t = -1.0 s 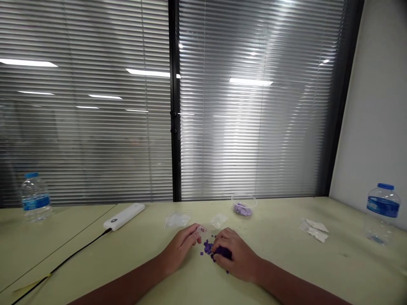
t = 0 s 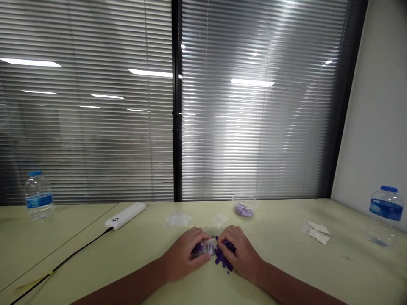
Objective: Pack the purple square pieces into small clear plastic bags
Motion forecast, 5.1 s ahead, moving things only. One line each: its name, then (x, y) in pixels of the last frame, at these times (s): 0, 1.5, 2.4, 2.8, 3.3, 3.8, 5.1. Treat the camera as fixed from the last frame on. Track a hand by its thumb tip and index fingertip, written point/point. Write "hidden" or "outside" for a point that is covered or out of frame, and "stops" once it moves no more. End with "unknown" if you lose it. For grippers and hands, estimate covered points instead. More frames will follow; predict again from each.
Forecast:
left hand: (210, 255)/(212, 244) (213, 262)/(214, 251) (213, 263)/(213, 252) (212, 263)/(212, 251) (213, 263)/(212, 250) (211, 256)/(212, 245) (213, 262)/(213, 250)
right hand: (221, 244)/(221, 249) (216, 251)/(219, 256) (222, 246)/(211, 245) (221, 244)/(215, 245) (223, 244)/(214, 237) (225, 249)/(220, 249) (219, 246)/(214, 249)

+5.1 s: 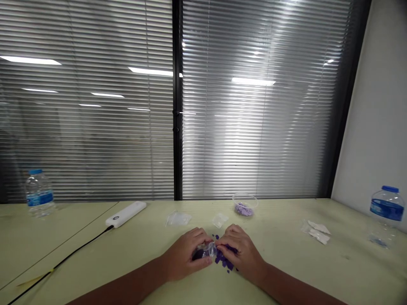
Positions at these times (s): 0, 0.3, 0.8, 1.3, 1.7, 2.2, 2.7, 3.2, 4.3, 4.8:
small clear plastic container: (206, 251) (206, 251) (207, 248) (200, 232) (206, 246) (206, 249) (203, 238) (196, 229) (199, 231) (200, 233)
left hand: (213, 260)/(213, 249) (213, 260)/(211, 250) (212, 257)/(212, 246) (206, 235)/(206, 234) (210, 255)/(212, 244) (211, 258)/(213, 246) (208, 245)/(210, 239) (200, 221)/(202, 229) (204, 230)/(204, 237) (206, 235)/(205, 237)
right hand: (219, 245)/(214, 248) (220, 244)/(212, 240) (221, 239)/(226, 248) (220, 252)/(217, 254) (221, 244)/(216, 247) (224, 238)/(218, 239) (224, 245)/(216, 242) (219, 245)/(214, 230) (215, 276)/(210, 277) (225, 256)/(218, 252)

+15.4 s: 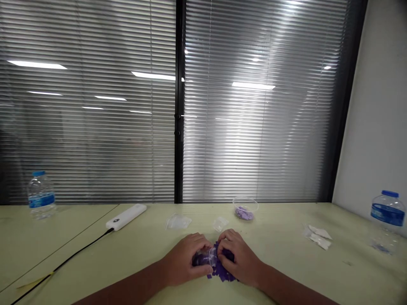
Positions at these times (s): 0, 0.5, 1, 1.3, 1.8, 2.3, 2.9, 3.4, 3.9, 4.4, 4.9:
left hand: (211, 273)/(211, 255) (213, 272)/(211, 255) (213, 272)/(211, 255) (212, 273)/(211, 255) (211, 272)/(211, 256) (211, 273)/(211, 256) (211, 268)/(210, 253) (208, 260)/(209, 248) (209, 261)/(209, 249) stops

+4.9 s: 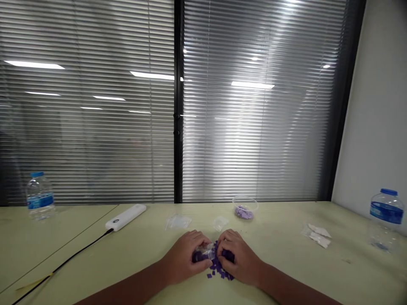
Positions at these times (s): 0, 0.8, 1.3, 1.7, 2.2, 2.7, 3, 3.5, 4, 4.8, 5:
left hand: (210, 263)/(209, 250) (210, 264)/(210, 251) (211, 265)/(210, 252) (212, 267)/(210, 253) (214, 271)/(212, 255) (212, 261)/(213, 249) (213, 264)/(213, 250) stops
right hand: (222, 259)/(220, 260) (221, 249)/(223, 254) (221, 246)/(224, 255) (219, 250)/(221, 255) (223, 246)/(217, 244) (224, 248)/(223, 251) (222, 251)/(220, 248) (234, 254)/(226, 249) (234, 257)/(229, 254) (236, 268)/(226, 260) (234, 267)/(226, 262)

